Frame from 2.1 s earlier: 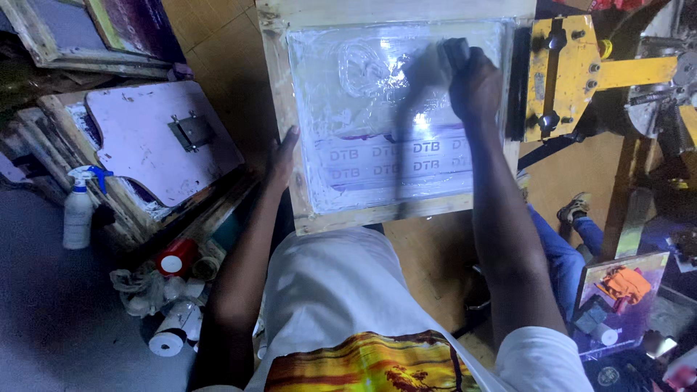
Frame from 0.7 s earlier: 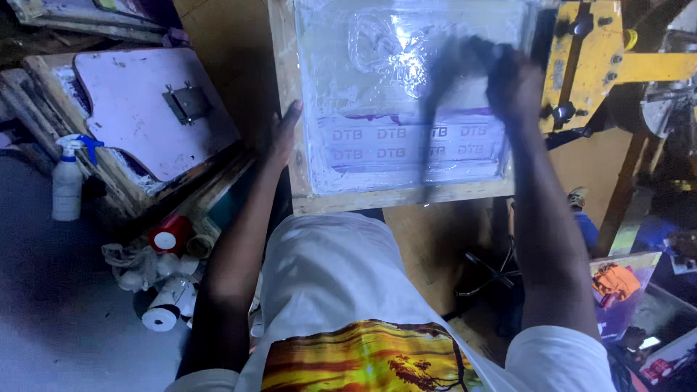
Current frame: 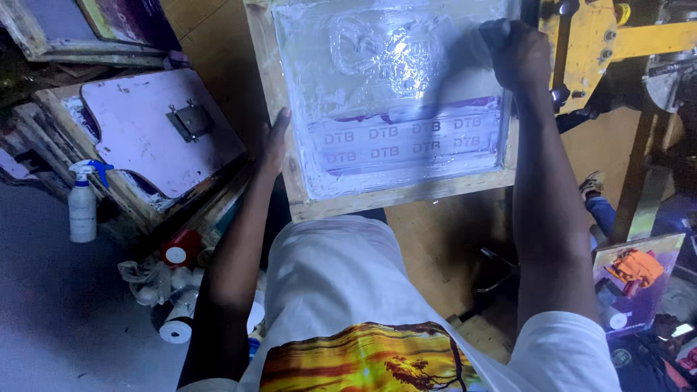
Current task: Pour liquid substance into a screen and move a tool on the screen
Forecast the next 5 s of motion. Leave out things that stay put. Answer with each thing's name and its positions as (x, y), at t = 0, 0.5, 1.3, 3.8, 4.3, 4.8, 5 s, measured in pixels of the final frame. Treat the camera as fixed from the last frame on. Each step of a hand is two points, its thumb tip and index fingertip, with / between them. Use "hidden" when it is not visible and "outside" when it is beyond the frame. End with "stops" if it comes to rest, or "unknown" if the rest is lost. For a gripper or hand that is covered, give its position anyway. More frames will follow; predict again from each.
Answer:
dark flat scraper: (492, 39) (458, 48) (453, 10) (331, 180) (397, 170) (425, 173) (445, 171)
left hand: (287, 110)/(281, 117) (288, 108)/(280, 118) (288, 112)/(282, 121) (285, 102)/(289, 95) (290, 107)/(298, 91) (279, 105)/(275, 108) (278, 105)/(284, 112)
right hand: (497, 25)/(500, 46) (448, 94)/(450, 73) (458, 10)/(459, 10) (330, 175)/(322, 181) (401, 177)/(395, 185) (427, 184)/(409, 185) (445, 179)/(428, 181)

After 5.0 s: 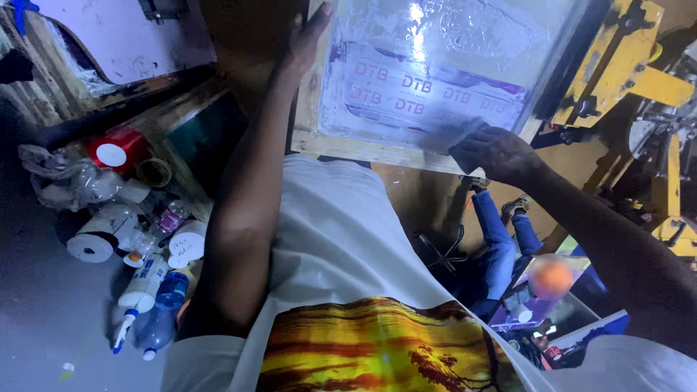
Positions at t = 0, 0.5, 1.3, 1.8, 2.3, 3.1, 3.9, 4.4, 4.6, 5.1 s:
dark flat scraper: (469, 148) (496, 154) (564, 25) (497, 9) outside (526, 113) (486, 151) (449, 150) (435, 151) (403, 142)
wooden screen printing frame: (438, 52) (441, 51) (447, 37) (449, 29) (440, 41) (432, 35) (436, 51) (431, 57) (426, 60) (430, 51)
left hand: (326, 8)/(315, 24) (323, 13)/(296, 13) (326, 1)/(296, 11) (313, 6)/(285, 19) (309, 24)/(303, 32) (312, 20)/(297, 27) (327, 20)/(300, 35) (323, 22)/(306, 39) (320, 26)/(313, 44) (318, 17)/(308, 30)
right hand: (465, 157)/(449, 154) (487, 160)/(476, 156) (586, 21)/(581, 16) (478, 61)/(481, 28) (578, 4)/outside (514, 132)/(531, 120) (487, 146)/(487, 152) (439, 173)/(460, 150) (425, 167)/(441, 156) (397, 156)/(406, 156)

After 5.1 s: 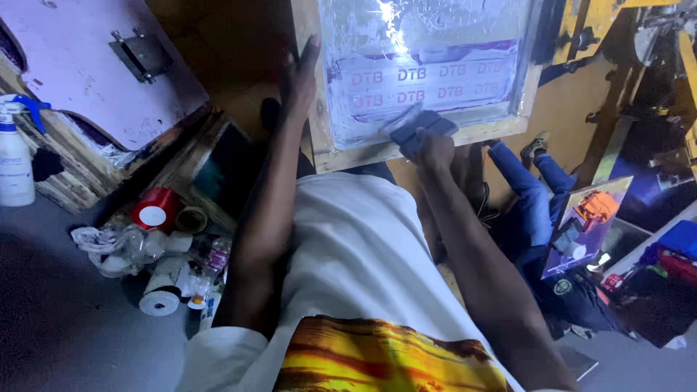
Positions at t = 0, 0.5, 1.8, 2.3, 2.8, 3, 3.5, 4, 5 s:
dark flat scraper: (416, 128) (547, 16) hidden hidden hidden outside stops
orange cloth: (597, 208) (597, 208) (597, 208) (597, 208) (597, 208) (597, 208) (597, 208) (554, 105) (550, 160)
wooden screen printing frame: (423, 39) (444, 11) (443, 32) (258, 131) stops
left hand: (314, 42)/(302, 54) (322, 43)/(302, 49) (316, 47)/(286, 60) (355, 91)/(348, 78) (453, 117)/(448, 121) (462, 125)/(464, 129) (501, 118)/(496, 120) (521, 126)/(512, 103) (490, 154)/(484, 149)
right hand: (413, 143)/(420, 140) (546, 25)/(558, 1) (502, 70)/(501, 60) (422, 104)/(424, 96) (457, 129)/(457, 128) (468, 136)/(470, 138) (513, 115)/(514, 110) (580, 113)/(575, 106) (556, 159)/(556, 139)

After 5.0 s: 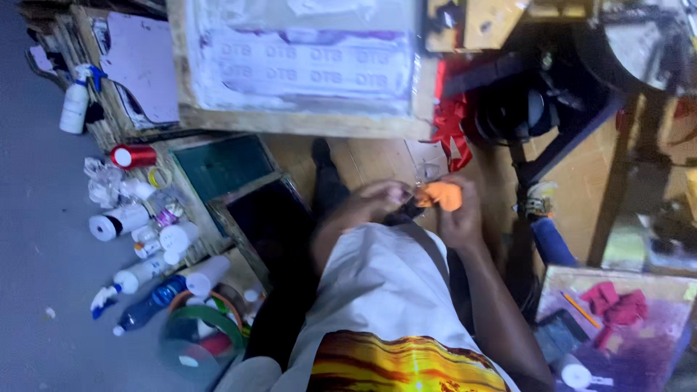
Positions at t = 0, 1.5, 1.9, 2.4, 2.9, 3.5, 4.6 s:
orange cloth: (440, 196) hidden (422, 128) (406, 132) (372, 151) (412, 148) (429, 98)
wooden screen printing frame: (305, 33) (332, 86) (327, 85) (324, 83) (325, 82) (321, 86) (319, 82)
left hand: (396, 189)/(401, 184) (216, 200)/(228, 206) (213, 197)/(222, 201) stops
right hand: (449, 195)/(442, 173) (421, 130)/(413, 122) (423, 132)/(419, 124) (396, 150)/(395, 128) (371, 166)/(383, 133) (418, 149)/(416, 136) (427, 109)/(439, 94)

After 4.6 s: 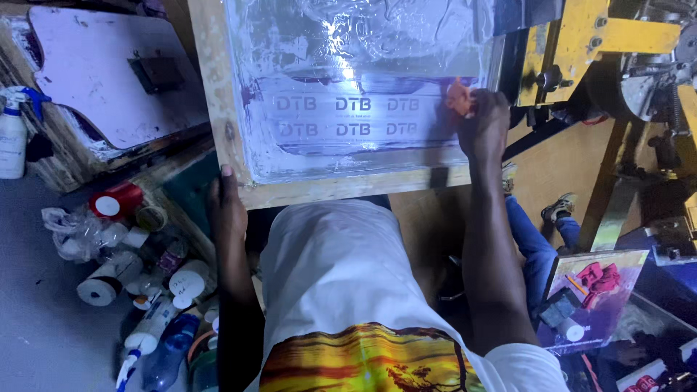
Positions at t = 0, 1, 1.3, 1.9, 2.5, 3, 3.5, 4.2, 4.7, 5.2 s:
dark flat scraper: (521, 15) (521, 15) (521, 15) (521, 15) (521, 15) hidden hidden (531, 9) (483, 10) (454, 33)
orange cloth: (458, 99) (370, 126) (398, 128) (448, 180) (558, 238) (607, 280) (580, 257) stops
wooden screen printing frame: (354, 65) (360, 59) (364, 55) (371, 69) (371, 69) (371, 69) (371, 69) (411, 51) (396, 41) (394, 22)
left hand: (227, 162)/(232, 168) (232, 163)/(233, 168) (246, 165)/(247, 164) (411, 179)/(406, 161) (535, 233)/(521, 226) (562, 267)/(557, 253) (437, 184)/(434, 176) (271, 86)/(258, 85) (262, 50)/(256, 64) (256, 39)/(243, 55)
right hand: (452, 110)/(466, 97) (382, 132)/(374, 117) (394, 128)/(402, 112) (434, 179)/(437, 165) (530, 226)/(539, 213) (592, 270)/(611, 272) (518, 180)/(525, 170) outside (487, 23)/(504, 13) (457, 40)/(471, 40)

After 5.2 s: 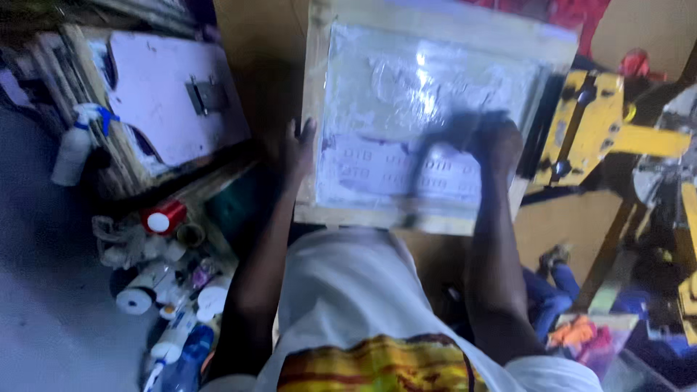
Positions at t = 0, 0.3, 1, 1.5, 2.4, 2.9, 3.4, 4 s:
dark flat scraper: (479, 131) (413, 115) (422, 132) (494, 78) (446, 123) (424, 148) (447, 70) (360, 122)
wooden screen printing frame: (430, 118) (425, 121) (417, 125) (419, 119) stops
right hand: (479, 130)/(492, 132) (424, 112)/(430, 117) (447, 143)/(444, 124) (501, 66)/(511, 76) (472, 132)/(453, 123) (447, 166)/(438, 140) (446, 69)/(456, 73) (375, 132)/(359, 134)

